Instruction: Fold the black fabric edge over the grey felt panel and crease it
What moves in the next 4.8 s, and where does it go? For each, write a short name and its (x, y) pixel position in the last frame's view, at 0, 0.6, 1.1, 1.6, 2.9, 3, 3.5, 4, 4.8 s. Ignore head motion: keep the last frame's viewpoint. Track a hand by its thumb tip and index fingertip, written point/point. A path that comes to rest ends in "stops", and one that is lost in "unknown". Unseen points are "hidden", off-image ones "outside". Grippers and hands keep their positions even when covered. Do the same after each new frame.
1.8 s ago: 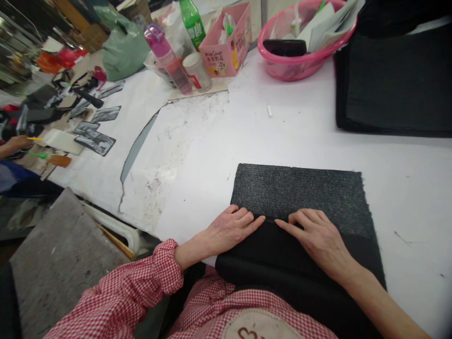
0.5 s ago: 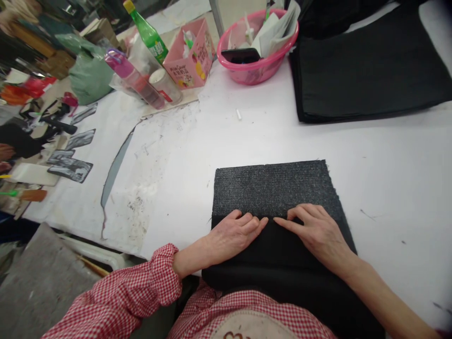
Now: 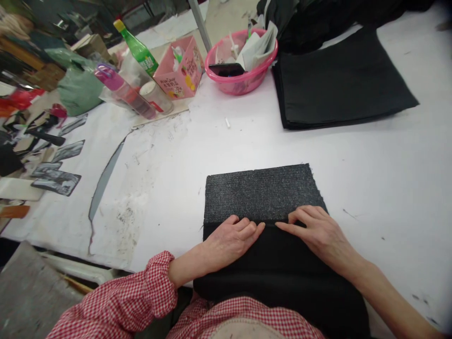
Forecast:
left hand: (251, 237)/(264, 225) (259, 236)/(275, 224) (268, 235)/(282, 225) (276, 236)/(290, 224) (293, 236)/(307, 225) (293, 236)/(307, 226) (295, 237)/(309, 226) (303, 236)/(317, 225) (303, 237)/(317, 226)
right hand: (293, 227)/(278, 224) (297, 230)/(284, 225) (311, 228)/(295, 223) (315, 228)/(300, 222) (327, 229)/(311, 224) (331, 227)/(314, 223) (336, 229)/(318, 225) (339, 227)/(325, 225) (343, 228)/(331, 227)

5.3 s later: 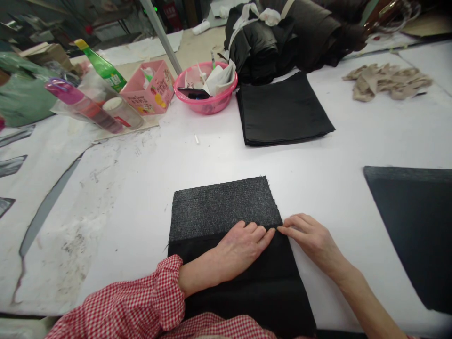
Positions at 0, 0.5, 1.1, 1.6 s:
right hand: (289, 233)/(279, 230) (296, 240)/(283, 228) (294, 240)/(276, 226) (280, 234)/(279, 230)

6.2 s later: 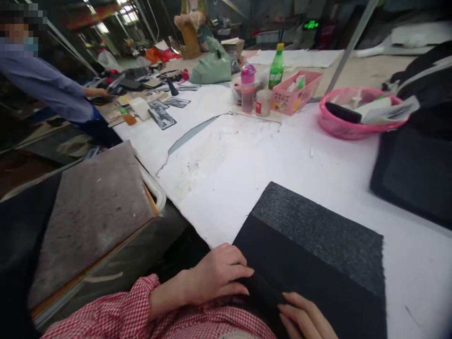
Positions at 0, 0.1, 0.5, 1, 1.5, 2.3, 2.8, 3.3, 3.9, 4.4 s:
black fabric piece: (300, 297) (301, 289) (299, 275) (295, 277) (299, 281) (300, 281) (300, 287) (301, 288) (299, 276) (296, 268)
left hand: (249, 297)/(253, 274) (253, 287)/(257, 270) (262, 250)/(264, 247) (265, 231)/(262, 227) (277, 240)/(275, 233) (244, 214)/(237, 205) (266, 229)/(262, 230) (266, 230)/(262, 229) (264, 223)/(261, 224) (254, 221)/(258, 221)

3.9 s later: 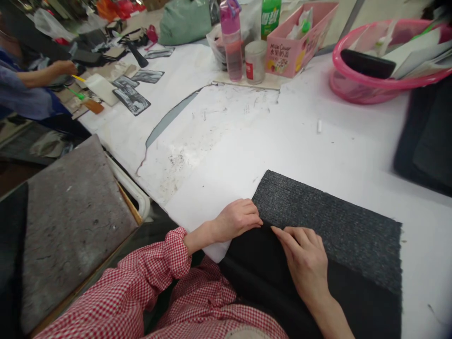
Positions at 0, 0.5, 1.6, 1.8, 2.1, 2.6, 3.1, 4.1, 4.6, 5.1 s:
black fabric piece: (307, 290) (303, 280) (302, 281) (302, 281) (302, 282) (301, 285) (303, 287) (304, 290) (305, 294) (304, 296)
left hand: (263, 225)/(260, 224) (251, 222)/(256, 221) (248, 222)/(254, 220) (248, 222)/(255, 220) (248, 221)/(255, 220) (247, 221)/(257, 220) (243, 222)/(251, 219) (255, 231)/(265, 224) (253, 230)/(267, 225) (260, 235)/(272, 228)
right hand: (283, 237)/(274, 229) (285, 236)/(270, 225) (285, 237)/(267, 223) (284, 237)/(267, 224) (284, 237)/(267, 223) (281, 236)/(267, 222) (279, 237)/(266, 222) (281, 238)/(270, 226) (294, 244)/(281, 232) (295, 245)/(282, 231)

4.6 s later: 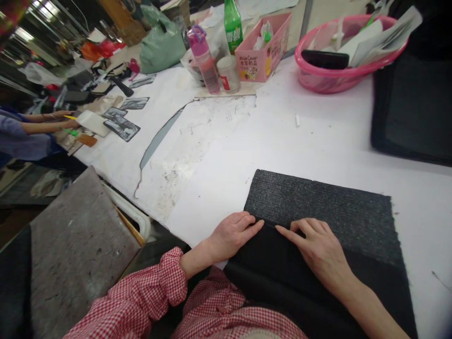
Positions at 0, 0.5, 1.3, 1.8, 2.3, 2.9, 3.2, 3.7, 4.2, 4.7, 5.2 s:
black fabric piece: (309, 284) (309, 287) (314, 290) (314, 289) (315, 289) (320, 291) (323, 293) (328, 294) (330, 296) (332, 297) (334, 296)
left hand: (252, 230)/(264, 222) (258, 234)/(269, 224) (266, 237)/(281, 229) (274, 239)/(292, 233) (282, 241)/(299, 236) (294, 245)/(313, 240) (297, 245)/(316, 241) (314, 252)/(332, 247) (323, 255)/(345, 252) (331, 258)/(356, 256) (346, 264)/(365, 260)
right hand: (293, 236)/(278, 227) (294, 237)/(279, 226) (316, 245)/(298, 233) (326, 248)/(308, 238) (338, 253)/(318, 240) (356, 258)/(336, 248) (360, 259)/(339, 249) (369, 263)/(347, 252) (383, 269)/(362, 256) (399, 276)/(375, 262) (408, 279)/(381, 263)

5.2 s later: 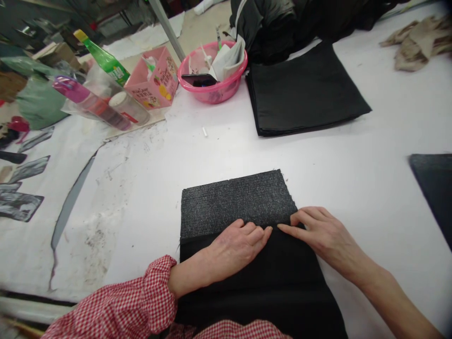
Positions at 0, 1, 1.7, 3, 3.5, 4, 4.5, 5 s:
black fabric piece: (254, 278) (255, 278) (256, 278) (254, 280) (255, 284) (248, 285) (249, 295) (247, 299)
left hand: (259, 242)/(272, 230) (271, 241)/(283, 229) (274, 240)/(288, 228) (283, 240)/(295, 226) (284, 244)/(292, 227) (229, 255)/(239, 246) (283, 250)/(280, 241) (244, 250)/(243, 247)
right hand: (297, 229)/(280, 227) (303, 231)/(289, 227) (310, 228)/(299, 226) (320, 239)/(300, 223) (302, 232)/(298, 225) (296, 230)/(300, 233) (301, 245)/(301, 243) (299, 250)/(300, 242)

